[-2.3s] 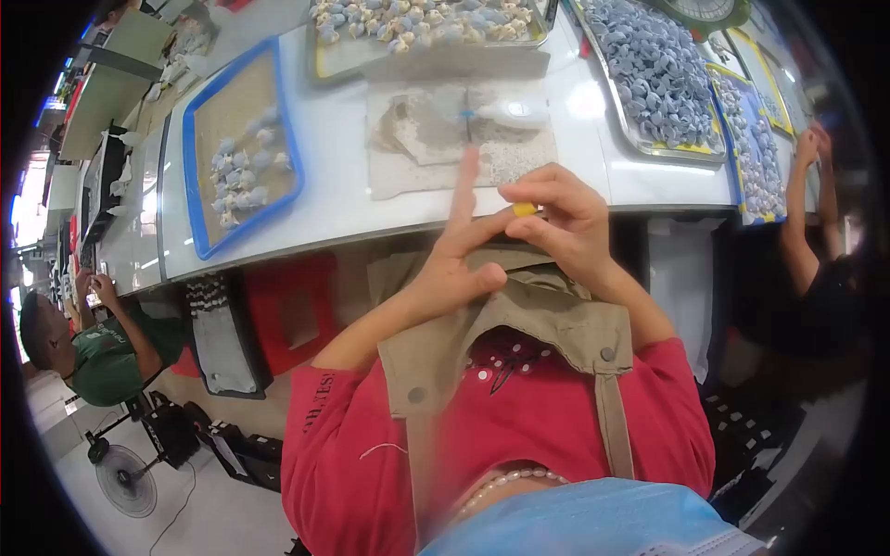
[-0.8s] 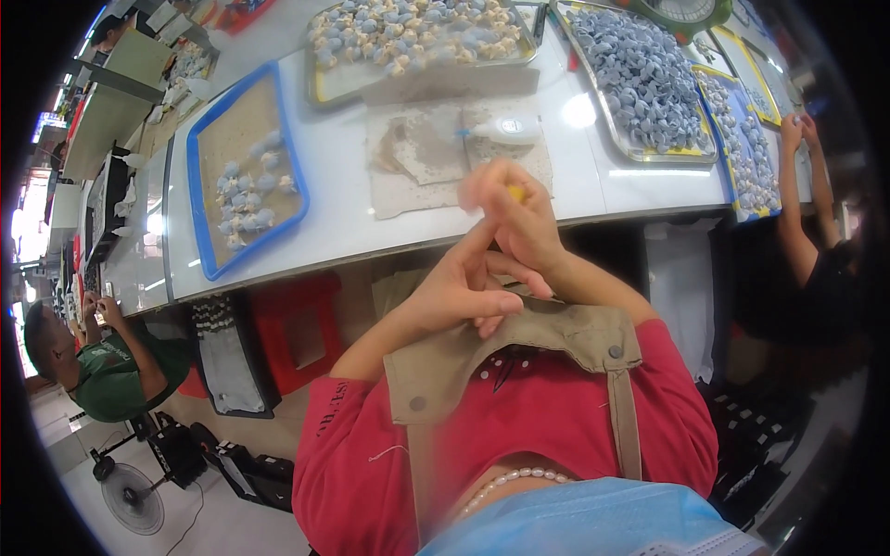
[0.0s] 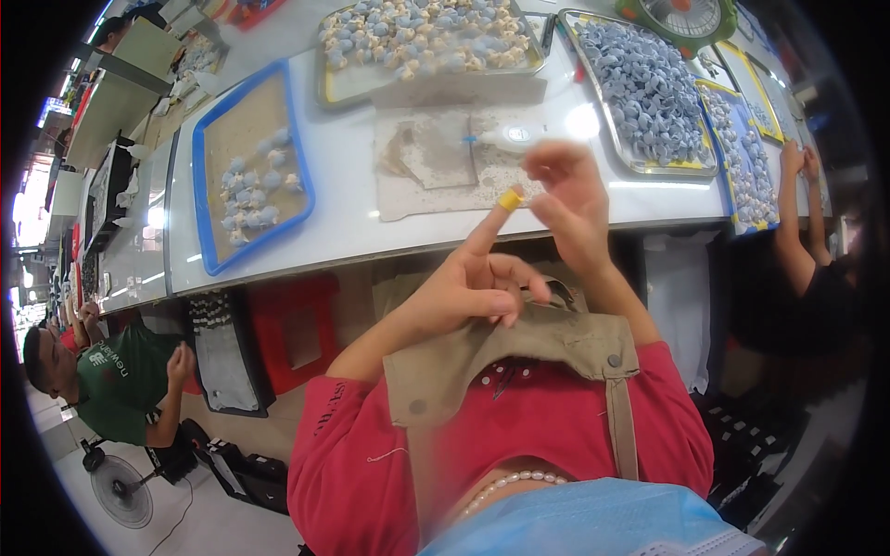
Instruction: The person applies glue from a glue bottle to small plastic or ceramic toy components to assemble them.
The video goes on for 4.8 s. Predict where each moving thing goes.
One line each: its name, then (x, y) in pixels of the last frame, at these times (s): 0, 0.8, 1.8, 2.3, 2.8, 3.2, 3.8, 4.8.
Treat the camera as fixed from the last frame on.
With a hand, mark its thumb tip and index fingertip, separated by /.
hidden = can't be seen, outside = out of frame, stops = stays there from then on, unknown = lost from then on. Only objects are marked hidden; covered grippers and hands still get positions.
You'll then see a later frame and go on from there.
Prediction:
white glue bottle with blue nozzle: (515, 138) (515, 138) (515, 138) (515, 138) (524, 147) (565, 188) (560, 201) (563, 197)
cream and blue toy head: hidden hidden hidden hidden (466, 183) (478, 196) (480, 206) (479, 204)
left hand: (512, 298)/(510, 193) (520, 313)/(532, 230) (360, 78)/(349, 84) (344, 60)/(336, 55) (469, 189)/(465, 165) (483, 204)/(480, 181) (485, 215)/(480, 189) (483, 211)/(479, 192)
right hand: (521, 198)/(531, 164) (483, 211)/(476, 232) (582, 127)/(574, 162) (529, 123)/(530, 113) (518, 157)/(528, 137) (560, 194)/(569, 177) (545, 207)/(566, 185) (552, 203)/(571, 186)

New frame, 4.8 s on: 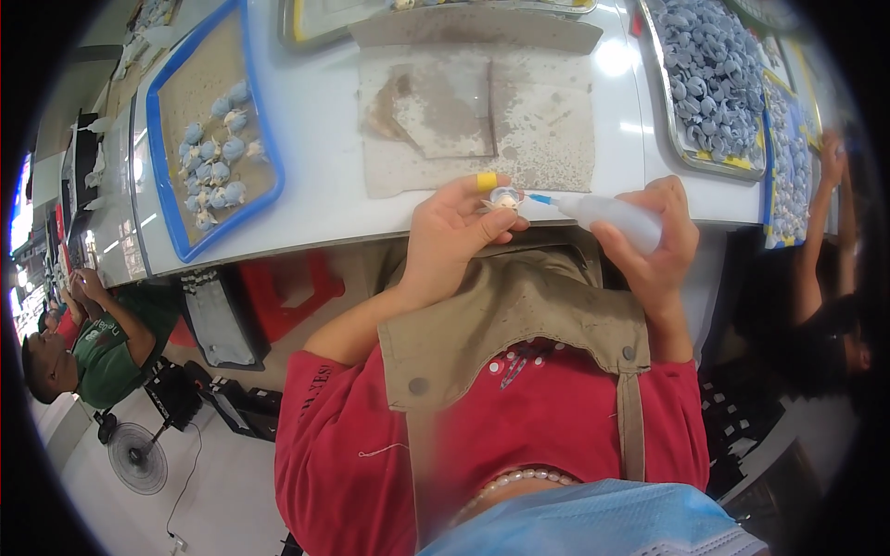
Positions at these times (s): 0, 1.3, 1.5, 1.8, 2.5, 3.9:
white glue bottle with blue nozzle: (615, 220) (556, 116) stops
cream and blue toy head: (503, 200) (535, 188) (536, 188) (536, 190) (528, 195) (536, 232)
blue toy hair piece: hidden hidden hidden hidden (537, 203) (544, 236)
left hand: (509, 214)/(504, 180) (539, 207)/(539, 169) (541, 203)/(541, 166) (540, 208)/(537, 169) (535, 219)/(537, 172) (538, 246)/(551, 218)
right hand: (598, 220)/(627, 207) (688, 95)/(696, 93) (685, 96)/(692, 90) (678, 93)/(682, 83) (554, 215)/(559, 197) (542, 252)/(549, 216)

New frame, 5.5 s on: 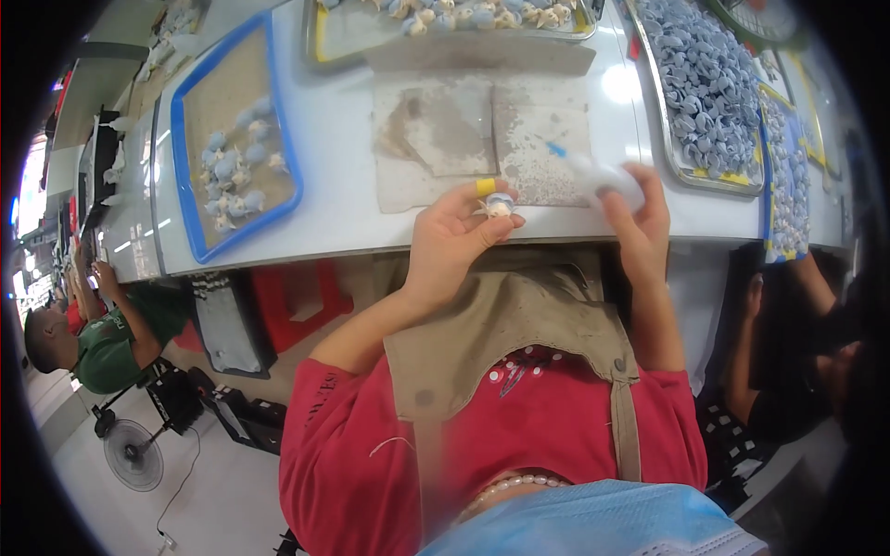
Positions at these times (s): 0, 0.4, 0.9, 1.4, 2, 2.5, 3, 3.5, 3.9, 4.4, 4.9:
white glue bottle with blue nozzle: (609, 182) (608, 237) (596, 237) (605, 234) (560, 127) (552, 102) stops
cream and blue toy head: (499, 206) (505, 222) (504, 223) (506, 219) (496, 204) (530, 196) (546, 193) (518, 203) (524, 218) (536, 239) (482, 211)
blue toy hair piece: hidden hidden hidden hidden hidden hidden (587, 198) (523, 208) (527, 221) (540, 242) (486, 210)
left hand: (504, 219)/(503, 183) (510, 237)/(506, 201) (509, 238)/(507, 204) (509, 231)/(507, 201) (482, 208)/(496, 190) (525, 201)/(531, 180) (541, 203)/(540, 170) (519, 219)/(524, 185) (525, 236)/(532, 198) (530, 257)/(533, 224) (472, 217)/(469, 188)
right hand: (596, 194)/(605, 172) (600, 242)/(625, 220) (582, 243)/(613, 221) (593, 236)/(620, 219) (564, 127)/(577, 118) (707, 133)/(716, 122) (588, 206)/(613, 184) (540, 227)/(550, 209) (549, 228)/(553, 204) (546, 257)/(546, 224) (496, 228)/(492, 188)

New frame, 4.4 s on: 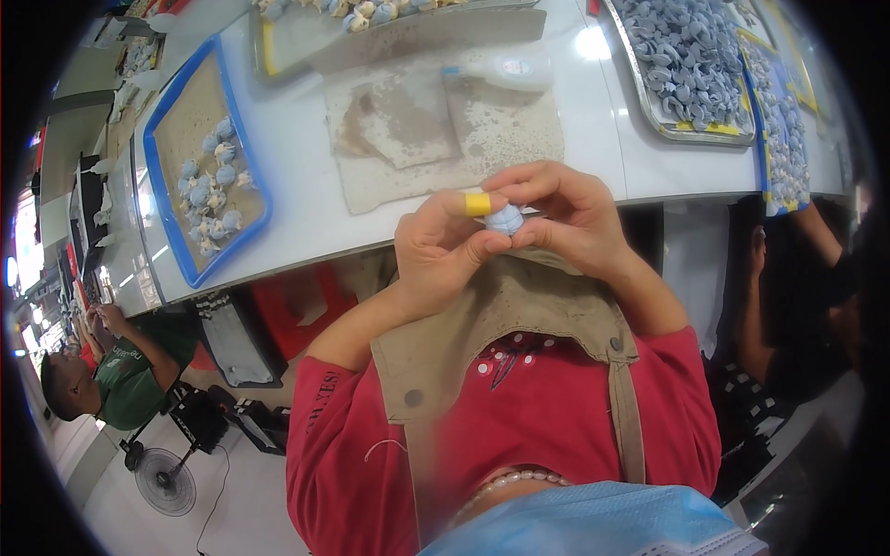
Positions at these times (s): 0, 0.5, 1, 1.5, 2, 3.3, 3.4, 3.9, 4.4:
white glue bottle with blue nozzle: (510, 71) (510, 71) (510, 71) (510, 71) (510, 71) (510, 71) (510, 71) (539, 93) (579, 200)
cream and blue toy head: (502, 218) (440, 196) hidden hidden hidden hidden hidden hidden hidden
blue toy hair piece: (508, 221) (445, 195) hidden hidden hidden hidden hidden hidden hidden
cream and blue toy head: hidden hidden hidden hidden hidden hidden (353, 7) (446, 200) (464, 204)
left hand: (498, 238)/(496, 202) (430, 205)/(423, 175) (277, 194)/(266, 157) (376, 268)/(457, 223) (460, 283)/(479, 240) outside (359, 21)/outside (447, 212)/(445, 177) (468, 216)/(468, 179)
right hand: (517, 235)/(511, 200) (459, 212)/(448, 171) (436, 175)/(426, 130) (458, 239)/(445, 224) (469, 267)/(472, 244) (553, 133)/(552, 106) (550, 92)/(552, 61) (532, 120)/(546, 89) (582, 209)/(596, 178)

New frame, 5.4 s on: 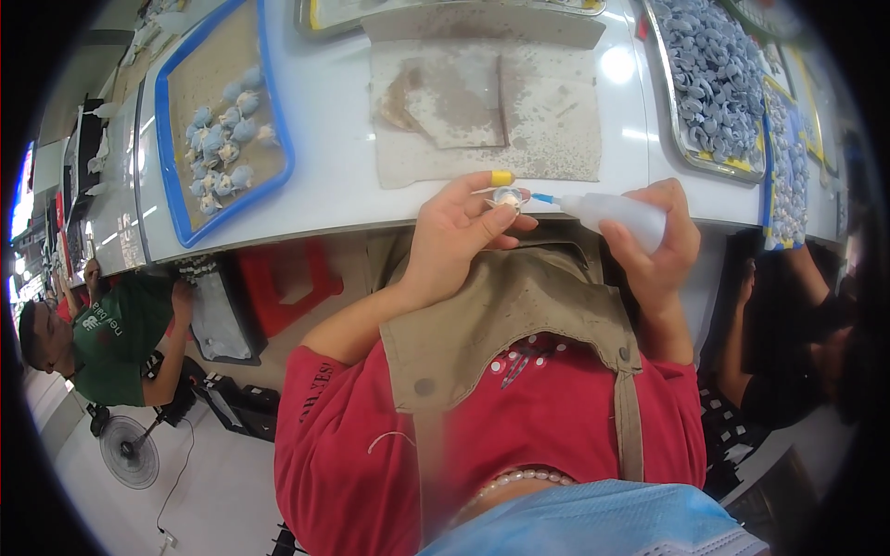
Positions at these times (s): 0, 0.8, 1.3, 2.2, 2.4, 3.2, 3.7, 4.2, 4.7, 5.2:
white glue bottle with blue nozzle: (620, 217) (571, 110) (556, 93) (556, 93) (556, 93) (556, 93) (556, 93) (556, 93) (556, 93) (560, 125)
cream and blue toy head: (508, 199) (493, 194) (505, 198) (522, 195) (516, 195) (546, 215) (558, 221) (219, 114) hidden hidden
blue toy hair piece: hidden hidden hidden (528, 201) (517, 200) (548, 218) (560, 224) (220, 113) hidden hidden
left hand: (509, 207)/(508, 179) (489, 203)/(486, 169) (504, 208)/(504, 176) (514, 193)/(523, 172) (517, 209)/(519, 173) (544, 230)/(553, 189) (567, 240)/(576, 205) (240, 101)/(220, 92) outside (455, 167)/(483, 152)
right hand: (602, 219)/(632, 203) (576, 112)/(587, 103) (738, 97)/(748, 90) (530, 216)/(548, 191) (540, 216)/(544, 195) (567, 234)/(559, 183) (568, 237)/(553, 190) (573, 141)/(575, 100) (587, 103)/(590, 82) (560, 141)/(575, 111)

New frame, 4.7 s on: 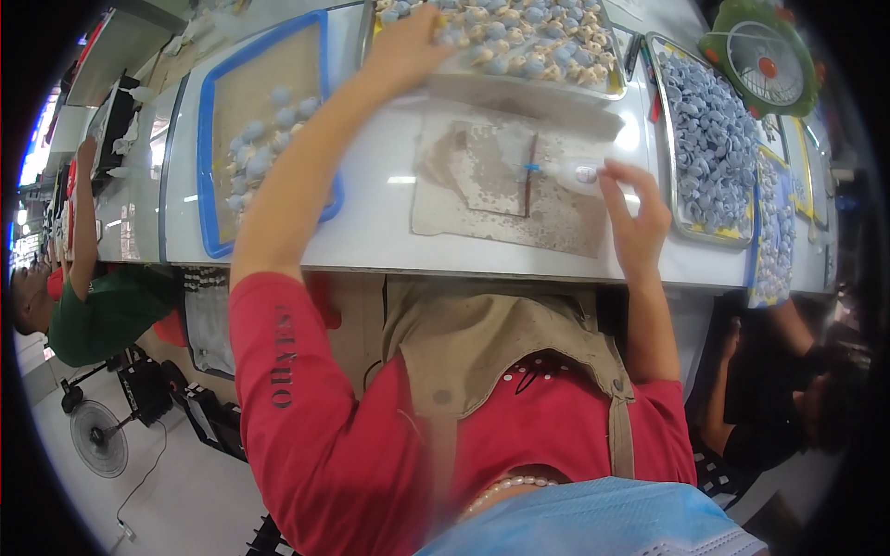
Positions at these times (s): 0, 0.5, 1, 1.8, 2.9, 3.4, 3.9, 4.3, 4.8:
white glue bottle with blue nozzle: (578, 174) (579, 200) (625, 266) (614, 283) (595, 191) (607, 170) stops
cream and blue toy head: hidden (508, 242) (535, 249) (533, 261) (536, 245) (559, 254) (562, 244) (556, 249) (548, 248)
blue toy hair piece: hidden hidden hidden hidden hidden hidden (656, 217) (568, 258) (552, 252)
left hand: (444, 52)/(438, 28) (495, 231)/(516, 219) (540, 262)/(538, 228) (536, 274)/(531, 239) (534, 257)/(533, 227) (558, 264)/(556, 234) (561, 258)/(558, 224) (553, 260)/(554, 230) (547, 258)/(551, 228)
right hand: (605, 185)/(609, 167) (578, 214)/(593, 188) (620, 276)/(634, 256) (601, 286)/(625, 273) (607, 192)/(618, 184) (721, 144)/(736, 148) (658, 221)/(665, 201) (579, 273)/(576, 256) (567, 272)/(575, 255)

